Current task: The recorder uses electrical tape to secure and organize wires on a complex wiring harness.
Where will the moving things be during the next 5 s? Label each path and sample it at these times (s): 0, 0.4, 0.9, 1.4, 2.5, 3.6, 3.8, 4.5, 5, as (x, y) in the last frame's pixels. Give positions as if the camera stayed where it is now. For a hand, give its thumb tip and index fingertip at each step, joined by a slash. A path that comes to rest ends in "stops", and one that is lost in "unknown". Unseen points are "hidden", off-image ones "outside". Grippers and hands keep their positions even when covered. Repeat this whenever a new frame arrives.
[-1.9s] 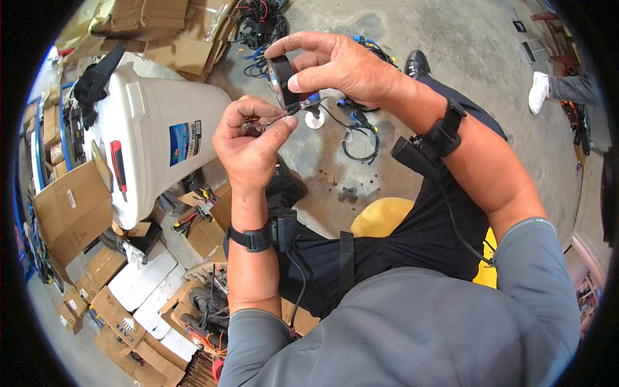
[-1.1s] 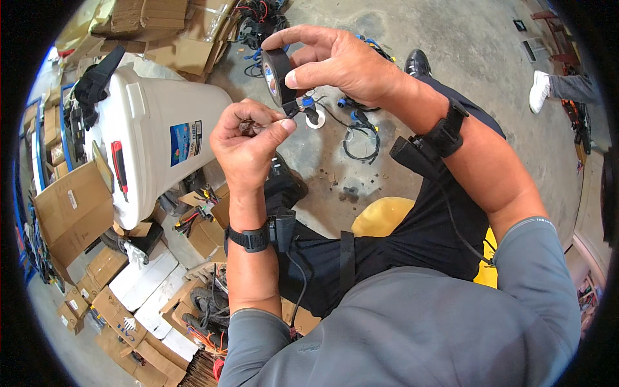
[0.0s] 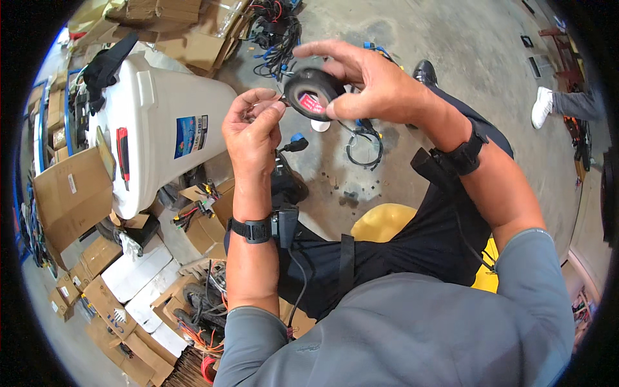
black electrical tape roll: (312, 94) (318, 108) (311, 129) (325, 141) (306, 90) (298, 87) (298, 79) (294, 63) (310, 90)
black wiring harness with blue connectors: (284, 100) (286, 97) (300, 97) (326, 115) (327, 117) (330, 119) (330, 118) (319, 103) (290, 103)
left hand: (279, 105)/(270, 92) (278, 102)/(267, 87) (291, 107)/(277, 89) (312, 126)/(307, 101) (317, 129)/(300, 110) (329, 133)/(317, 134) (327, 131)/(314, 135) (314, 112)/(294, 104) (289, 100)/(278, 94)
right hand: (333, 110)/(299, 58) (338, 124)/(312, 92) (327, 97)/(312, 76) (317, 86)/(313, 100) (313, 95)/(295, 75) (302, 93)/(288, 76) (301, 80)/(288, 62) (305, 78)/(284, 40) (326, 115)/(293, 61)

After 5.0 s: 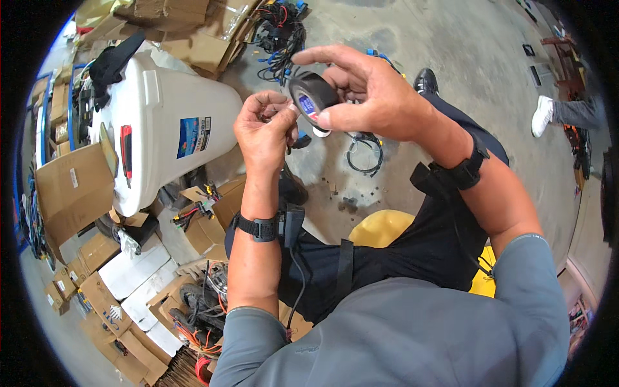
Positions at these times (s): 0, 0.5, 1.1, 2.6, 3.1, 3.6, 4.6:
black electrical tape roll: (312, 96) (324, 122) (323, 132) (306, 103) (284, 173) (331, 194) (361, 213)
black wiring harness with blue connectors: (292, 108) (299, 95) (318, 110) (319, 117) (281, 135) (331, 177) (345, 203)
left hand: (291, 105)/(280, 99) (289, 105)/(274, 91) (313, 116)/(299, 99) (306, 126)/(292, 106) (261, 171)/(205, 130) (298, 206)/(272, 159) (328, 224)/(306, 178)
right hand: (327, 121)/(297, 67) (339, 136)/(315, 98) (338, 95)/(314, 71) (315, 82)/(299, 87) (330, 162)/(300, 123) (360, 174)/(345, 147) (369, 188)/(364, 178)

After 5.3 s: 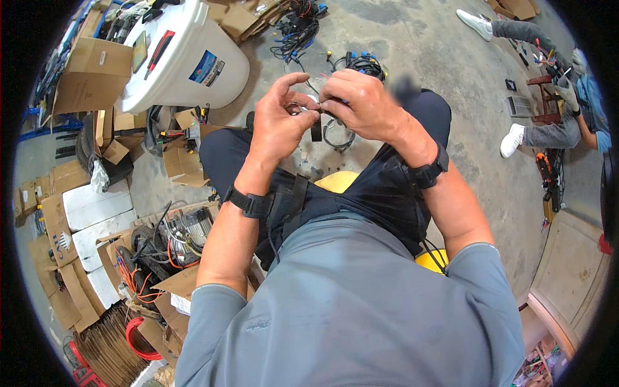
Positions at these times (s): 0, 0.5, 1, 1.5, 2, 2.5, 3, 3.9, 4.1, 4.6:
black electrical tape roll: (316, 130) (327, 131) (327, 121) (323, 108) (307, 68) (314, 41) (307, 38) (315, 49) stops
black wiring harness with blue connectors: (319, 109) (326, 114) (322, 108) (316, 97) (297, 62) (303, 38) (300, 37) (308, 44) (306, 41) (305, 39)
left hand: (316, 115)/(306, 79) (321, 116)/(308, 83) (307, 110)/(297, 72) (299, 98)/(296, 85) (286, 59)/(285, 50) (292, 37)/(295, 28) (296, 40)/(287, 27) (305, 50)/(302, 34) (303, 46)/(307, 41) (300, 42)/(298, 39)
right hand: (328, 105)/(331, 98) (331, 112)/(329, 106) (329, 102)/(326, 104) (330, 87)/(326, 91) (310, 56)/(310, 61) (318, 32)/(318, 37) (316, 30)/(316, 24) (310, 30)/(310, 36) (310, 31)/(308, 36) (315, 30)/(319, 32)

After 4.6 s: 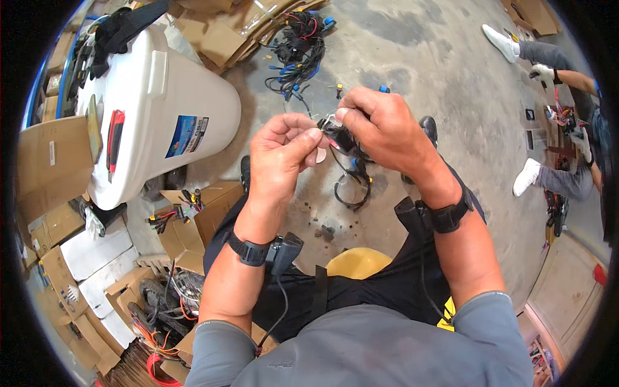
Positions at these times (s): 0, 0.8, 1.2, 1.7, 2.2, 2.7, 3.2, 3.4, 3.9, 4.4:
black electrical tape roll: (339, 139) (338, 142) (336, 146) (329, 162) (334, 159) (336, 172) (321, 164) (323, 165) stops
black wiring harness with blue connectors: (326, 126) (323, 130) (320, 133) (325, 144) (329, 142) (332, 148) (325, 144) (326, 147) (328, 140) (329, 142)
left hand: (319, 131)/(315, 124) (305, 126)/(307, 125) (292, 128)/(295, 132) (309, 139)/(296, 139) (317, 136)/(318, 133) (322, 155)/(319, 148) (310, 149)/(308, 143) (313, 148)/(310, 143) (317, 143)/(316, 141) (318, 145)/(315, 140)
right hand: (343, 114)/(347, 112) (341, 123)/(344, 120) (341, 122)/(348, 121) (343, 137)/(353, 138) (351, 136)/(353, 126) (348, 141)/(350, 137) (350, 138)/(340, 112) (338, 144)/(335, 131) (339, 132)/(341, 132) (344, 136)/(345, 126)

